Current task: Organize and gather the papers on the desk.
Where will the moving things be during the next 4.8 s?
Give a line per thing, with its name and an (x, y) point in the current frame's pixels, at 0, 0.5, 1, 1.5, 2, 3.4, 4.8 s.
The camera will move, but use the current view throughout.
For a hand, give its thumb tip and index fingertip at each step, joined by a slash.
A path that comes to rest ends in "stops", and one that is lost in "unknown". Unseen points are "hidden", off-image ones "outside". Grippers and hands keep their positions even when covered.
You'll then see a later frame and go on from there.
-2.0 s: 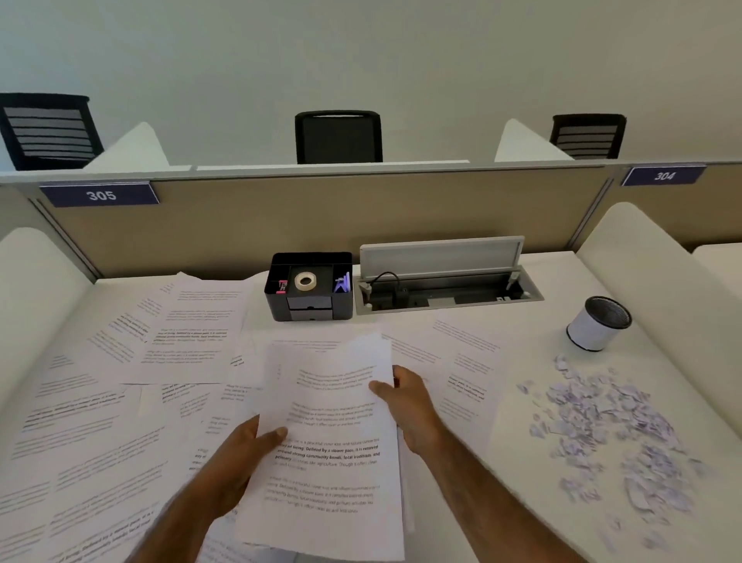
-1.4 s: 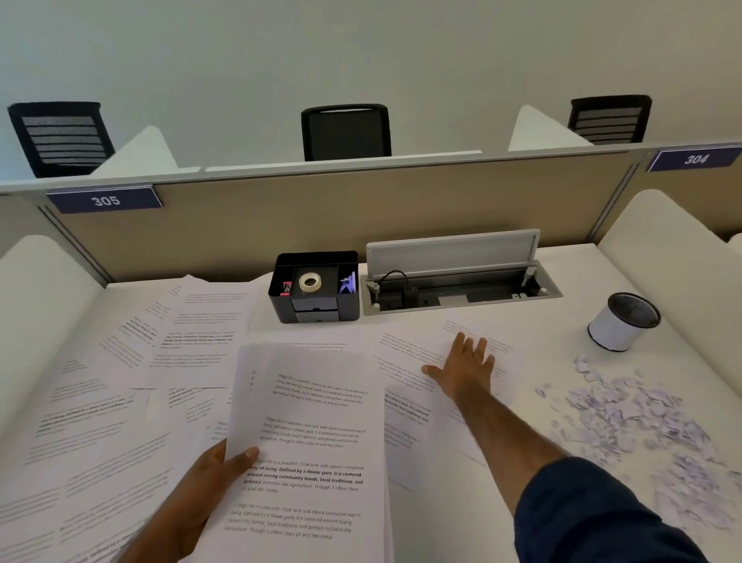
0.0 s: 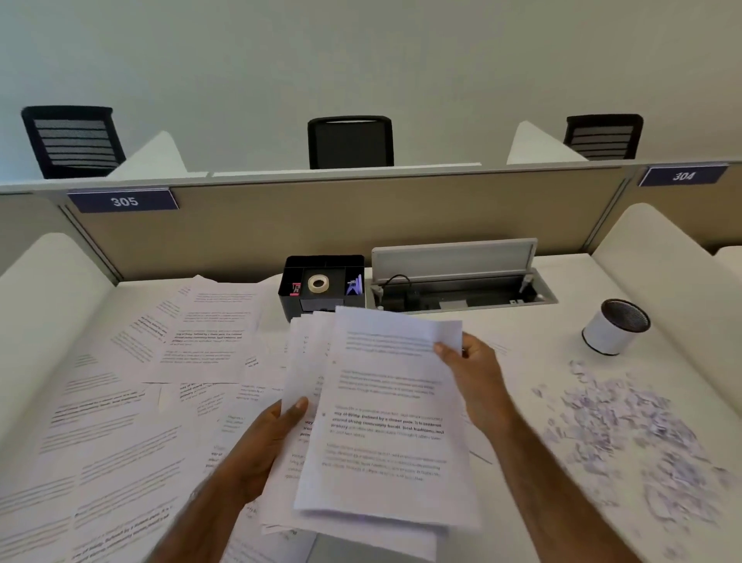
stack of printed papers: (336, 435) (418, 446) (530, 457) (524, 458) (489, 438) (419, 413) (422, 429)
printed paper sheet: (391, 412) (422, 446) (528, 458) (524, 460) (488, 441) hidden hidden
printed paper sheet: (487, 383) (487, 383) (461, 367) (451, 374) (357, 380) (382, 415) (429, 441)
left hand: (305, 401)/(319, 400) (375, 398)/(386, 410) (449, 402)/(406, 375) (391, 391)/(392, 387) (293, 344)/(303, 342) (307, 416)/(297, 421) (388, 435)/(385, 403)
right hand: (436, 345)/(435, 339) (466, 443)/(460, 424) (580, 460)/(577, 438) (574, 453)/(571, 432) (534, 424)/(530, 404) (439, 404)/(437, 389) (477, 422)/(473, 394)

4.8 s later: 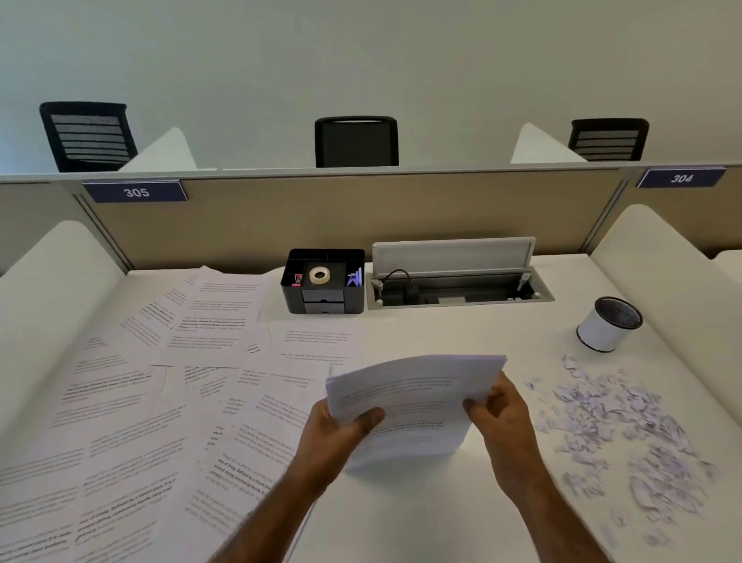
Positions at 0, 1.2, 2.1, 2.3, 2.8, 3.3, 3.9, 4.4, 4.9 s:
stack of printed papers: (412, 409) (380, 432) (360, 440) (353, 445) (294, 450) (300, 485) (301, 407) (299, 419) (304, 392)
printed paper sheet: (412, 409) (380, 432) (360, 440) (353, 445) (294, 450) hidden hidden hidden hidden
printed paper sheet: (249, 464) (249, 464) (242, 473) (235, 465) (220, 449) hidden hidden hidden hidden
left hand: (378, 413)/(377, 384) (251, 432)/(197, 417) (230, 433)/(205, 426) (218, 430)/(202, 425) (218, 425)/(232, 424) (262, 459)/(268, 461) (254, 421)/(264, 407) (261, 432)/(268, 415) (265, 429)/(260, 407)
right hand: (465, 405)/(461, 378) (424, 426)/(414, 412) (403, 436)/(394, 420) (396, 439)/(387, 424) (344, 449)/(333, 430) (347, 466)/(335, 470) (342, 414)/(342, 395) (341, 411)/(339, 397) (346, 408)/(341, 391)

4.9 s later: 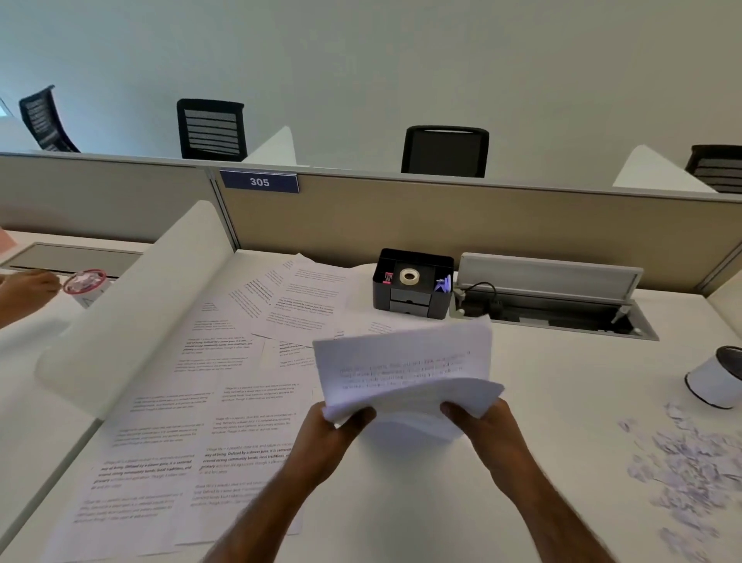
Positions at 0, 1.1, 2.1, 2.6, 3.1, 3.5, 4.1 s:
stack of printed papers: (408, 383) (408, 408) (405, 412) (388, 397) (207, 409) (169, 391) (177, 397)
left hand: (369, 409)/(370, 388) (370, 428)/(368, 400) (364, 422)/(369, 406) (350, 411)/(353, 406) (173, 410)/(188, 407) (132, 391)/(158, 391) (143, 399)/(162, 394)
right hand: (444, 406)/(441, 389) (449, 414)/(452, 382) (448, 422)/(435, 409) (426, 416)/(413, 405) (302, 404)/(298, 409) (278, 411)/(316, 372) (277, 409)/(302, 369)

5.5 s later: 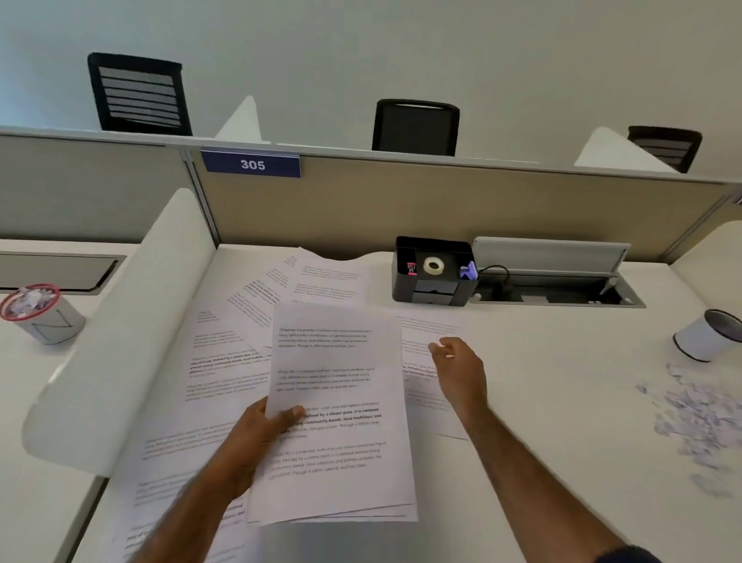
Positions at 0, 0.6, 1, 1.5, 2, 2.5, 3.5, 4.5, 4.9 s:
stack of printed papers: (337, 412) (343, 406) (351, 394) (374, 396) (412, 397) (426, 351) (429, 382) (425, 398) (424, 402)
printed paper sheet: (431, 374) (431, 374) (449, 387) (468, 356) (416, 401) (423, 351) (427, 382) (425, 398) (423, 402)
printed paper sheet: (185, 476) (185, 476) (185, 476) (185, 476) (185, 476) (185, 476) (185, 476) (239, 501) (261, 470)
left hand: (308, 411)/(308, 400) (315, 408)/(318, 401) (324, 396)/(323, 387) (361, 385)/(358, 376) (381, 394)/(375, 379) (392, 371)/(393, 347) (384, 371)/(386, 366) (216, 469)/(180, 471) (233, 425)/(234, 406)
right hand: (433, 345)/(437, 344) (441, 344)/(459, 318) (472, 354)/(476, 350) (495, 310)/(492, 292) (453, 332)/(473, 319) (466, 355)/(461, 345) (463, 368)/(458, 355) (461, 385)/(456, 370) (460, 389)/(455, 375)

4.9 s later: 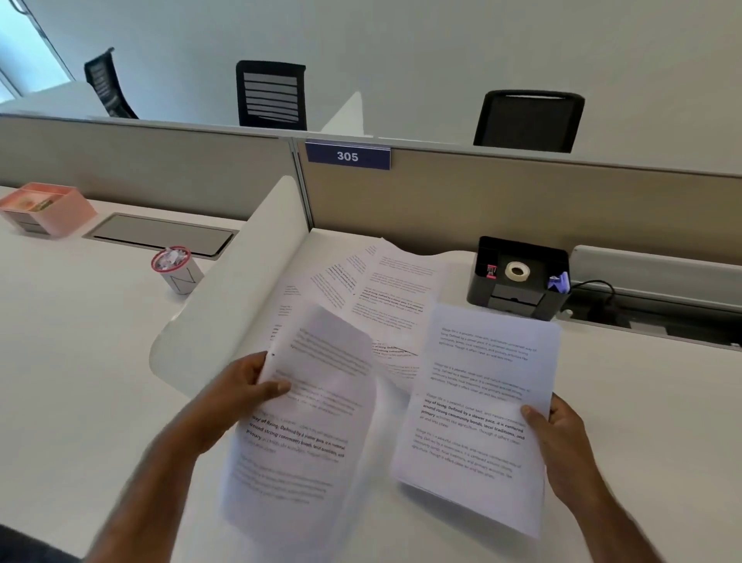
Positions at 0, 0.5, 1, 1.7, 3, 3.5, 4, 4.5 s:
stack of printed papers: (479, 412) (467, 411) (427, 428) (484, 408) (477, 405) (477, 399) (480, 398) (448, 404)
printed paper sheet: (304, 430) (389, 413) (416, 424) (481, 404) (476, 401) (477, 395) hidden hidden
printed paper sheet: (394, 296) (394, 296) (394, 296) (394, 296) (396, 319) (390, 296) (422, 379) (443, 390)
printed paper sheet: (341, 279) (341, 279) (341, 279) (341, 279) (341, 286) (360, 271) stops
printed paper sheet: (284, 313) (284, 313) (284, 313) (284, 313) (307, 359) (310, 371) stops
left hand: (290, 386)/(294, 370) (361, 355)/(356, 362) (385, 379)/(391, 376) (369, 319)/(330, 300) (372, 341)/(337, 319) (345, 311)/(348, 304) (363, 374)/(368, 368) (407, 373)/(413, 364)
right hand: (523, 408)/(519, 391) (482, 399)/(477, 383) (500, 377)/(471, 381) (528, 399)/(520, 382) (525, 396)/(518, 379) (526, 395)/(520, 378) (511, 386)/(505, 371) (511, 373)/(489, 371)

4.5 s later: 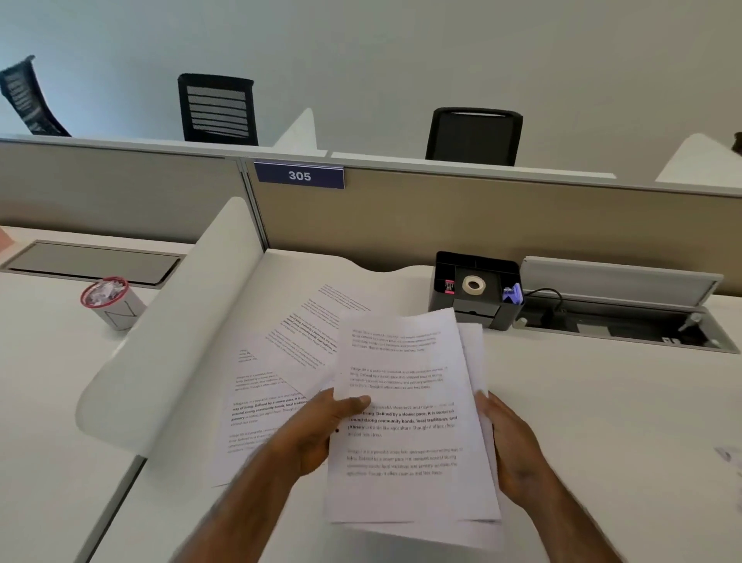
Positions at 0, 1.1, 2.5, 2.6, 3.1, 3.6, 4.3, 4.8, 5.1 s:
stack of printed papers: (415, 432) (447, 434) (438, 428) (435, 425) (421, 436) (420, 441) (434, 433) (283, 429) (222, 453)
printed paper sheet: (409, 416) (454, 442) (440, 429) (441, 430) hidden hidden hidden hidden hidden
printed paper sheet: (315, 334) (315, 334) (350, 360) (351, 389) (441, 461) (444, 471) (461, 464) (278, 439) (207, 459)
left hand: (371, 404)/(377, 392) (411, 445)/(414, 425) (343, 395)/(351, 378) (371, 429)/(380, 407) (460, 547)/(445, 500) (383, 416)/(386, 408) (395, 449)/(396, 434) (238, 434)/(251, 427) (172, 459)/(185, 446)
right hand: (474, 393)/(453, 392) (501, 447)/(487, 420) (489, 441)/(472, 418) (483, 439)/(467, 416) (473, 438)/(455, 421) (482, 420)/(465, 410) (473, 444)/(468, 426) (397, 393)/(402, 410) (386, 413)/(417, 404)

